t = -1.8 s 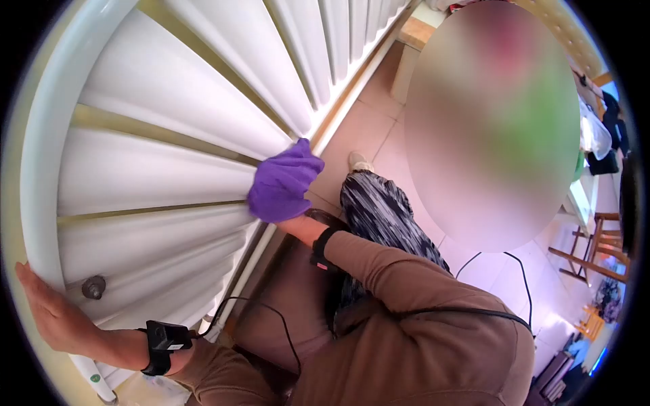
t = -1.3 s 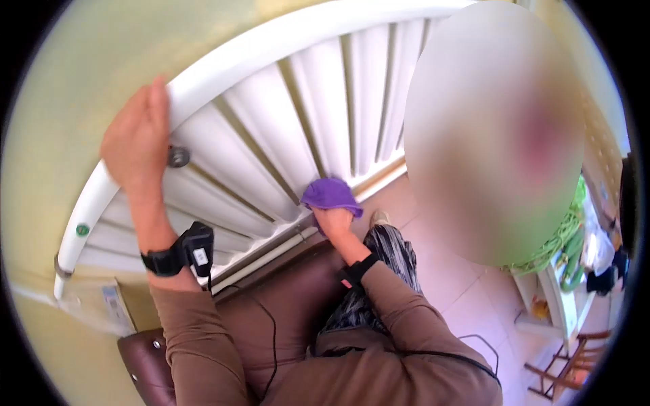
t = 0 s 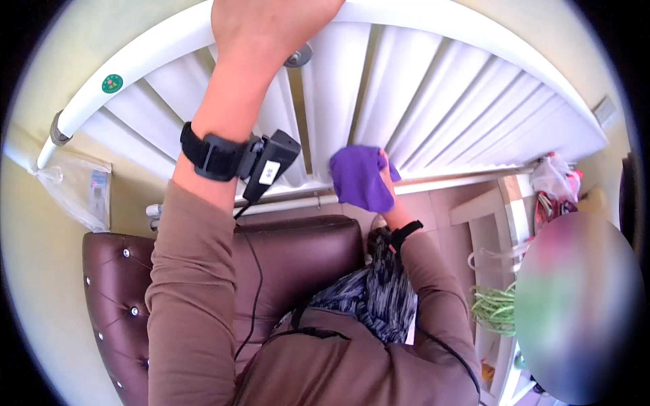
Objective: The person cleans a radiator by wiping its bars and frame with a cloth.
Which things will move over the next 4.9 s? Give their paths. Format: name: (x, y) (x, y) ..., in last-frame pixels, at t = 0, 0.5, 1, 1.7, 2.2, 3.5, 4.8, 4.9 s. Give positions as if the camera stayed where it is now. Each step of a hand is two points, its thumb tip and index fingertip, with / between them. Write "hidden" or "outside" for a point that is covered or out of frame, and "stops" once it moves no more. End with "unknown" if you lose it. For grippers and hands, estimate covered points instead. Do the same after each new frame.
purple cloth: (361, 177) (350, 78) (330, 181) (335, 160) (255, 149) (506, 64) (381, 197) (407, 183)
left hand: outside outside (153, 19)/(144, 40) (130, 38)/outside (140, 25)/(135, 5) (130, 36)/(132, 29) (133, 20)/(136, 29) (134, 19)/(135, 29)
right hand: (366, 160)/(347, 151) (291, 81)/(302, 26) (323, 184)/(313, 168) (353, 159)/(343, 147) (271, 156)/(269, 155) (465, 43)/(497, 25) (381, 193)/(382, 191) (405, 179)/(409, 174)

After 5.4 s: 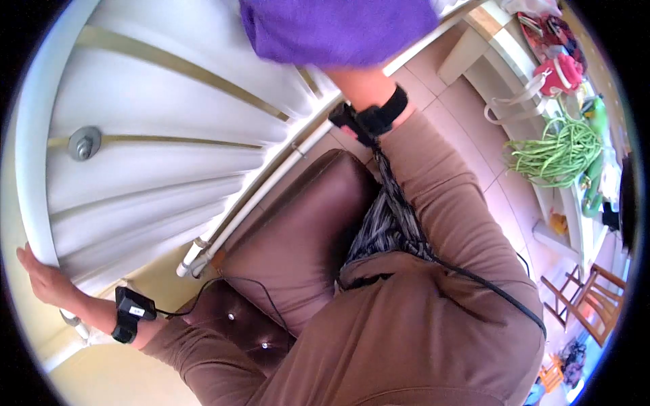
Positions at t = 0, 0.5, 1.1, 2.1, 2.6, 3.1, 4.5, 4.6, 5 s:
purple cloth: (337, 28) (352, 97) (354, 97) (346, 113) (332, 141) (315, 142) (488, 84) (514, 57) (498, 78)
left hand: (23, 253)/(30, 242) (23, 254)/(31, 243) (24, 254)/(29, 238) (24, 245)/(31, 234) (27, 237)/(18, 232) (34, 249)/(36, 255) (36, 236)/(27, 224) (38, 234)/(27, 222) (41, 232)/(32, 219)
right hand: (265, 9)/outside (334, 83)/(345, 72) (328, 93)/(348, 77) (327, 119)/(333, 114) (328, 140)/(333, 134) (295, 160)/(301, 152) (509, 70)/(502, 46) (545, 71)/(545, 42) (518, 81)/(506, 63)

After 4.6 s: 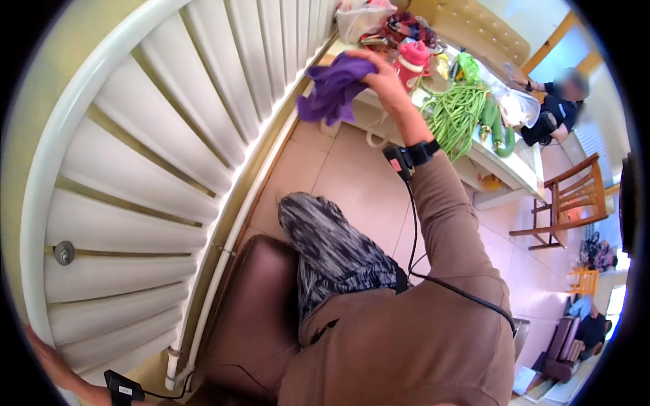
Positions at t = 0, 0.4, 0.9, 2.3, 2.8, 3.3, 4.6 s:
purple cloth: (333, 88) (334, 113) (201, 64) (247, 27) (268, 74) (278, 98) (280, 102)
right hand: (363, 78)/(353, 55) (351, 103)/(337, 96) (178, 72)/(179, 63) (216, 9)/(213, 17) unknown

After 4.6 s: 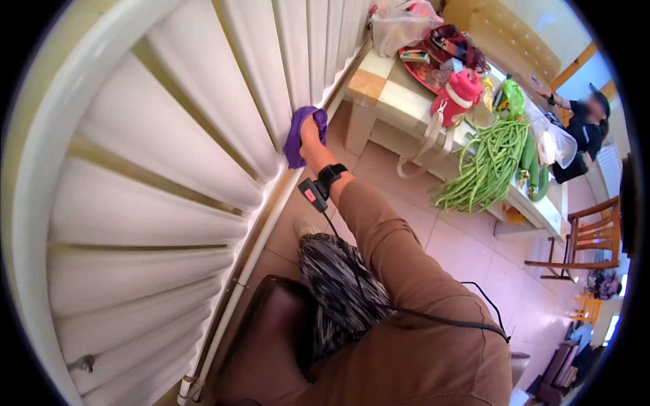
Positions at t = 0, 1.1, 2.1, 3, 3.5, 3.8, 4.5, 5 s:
purple cloth: (304, 132) (263, 218) (201, 128) (281, 174) (153, 129) (197, 270) (108, 374) (45, 334)
right hand: (306, 107)/(296, 116) (234, 217)/(241, 207) (145, 183)/(155, 149) (263, 158)/(269, 162) (89, 212)/(84, 171) (180, 291)/(169, 277) (108, 375)/(91, 366) unknown

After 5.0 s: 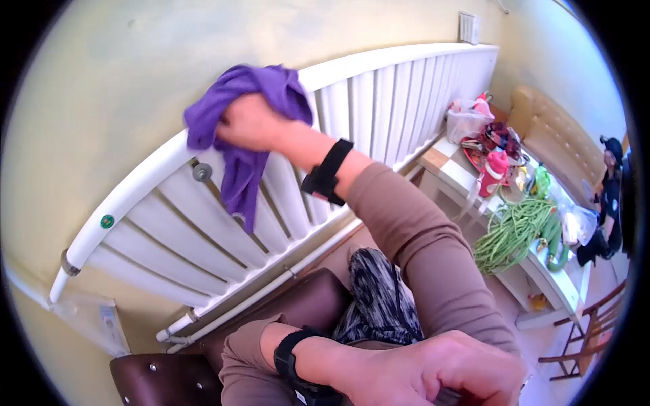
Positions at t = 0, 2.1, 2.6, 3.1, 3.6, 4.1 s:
purple cloth: (247, 117) hidden hidden (342, 213) (318, 249) (321, 236)

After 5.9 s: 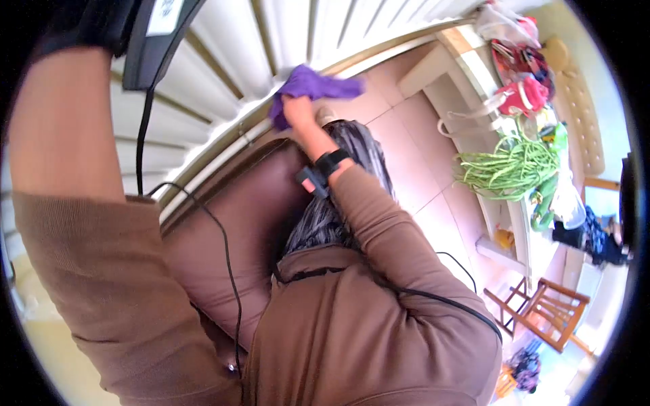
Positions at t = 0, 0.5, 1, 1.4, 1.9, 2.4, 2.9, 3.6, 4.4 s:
purple cloth: hidden hidden outside (311, 64) (371, 4) outside (389, 10) (389, 28) (437, 0)

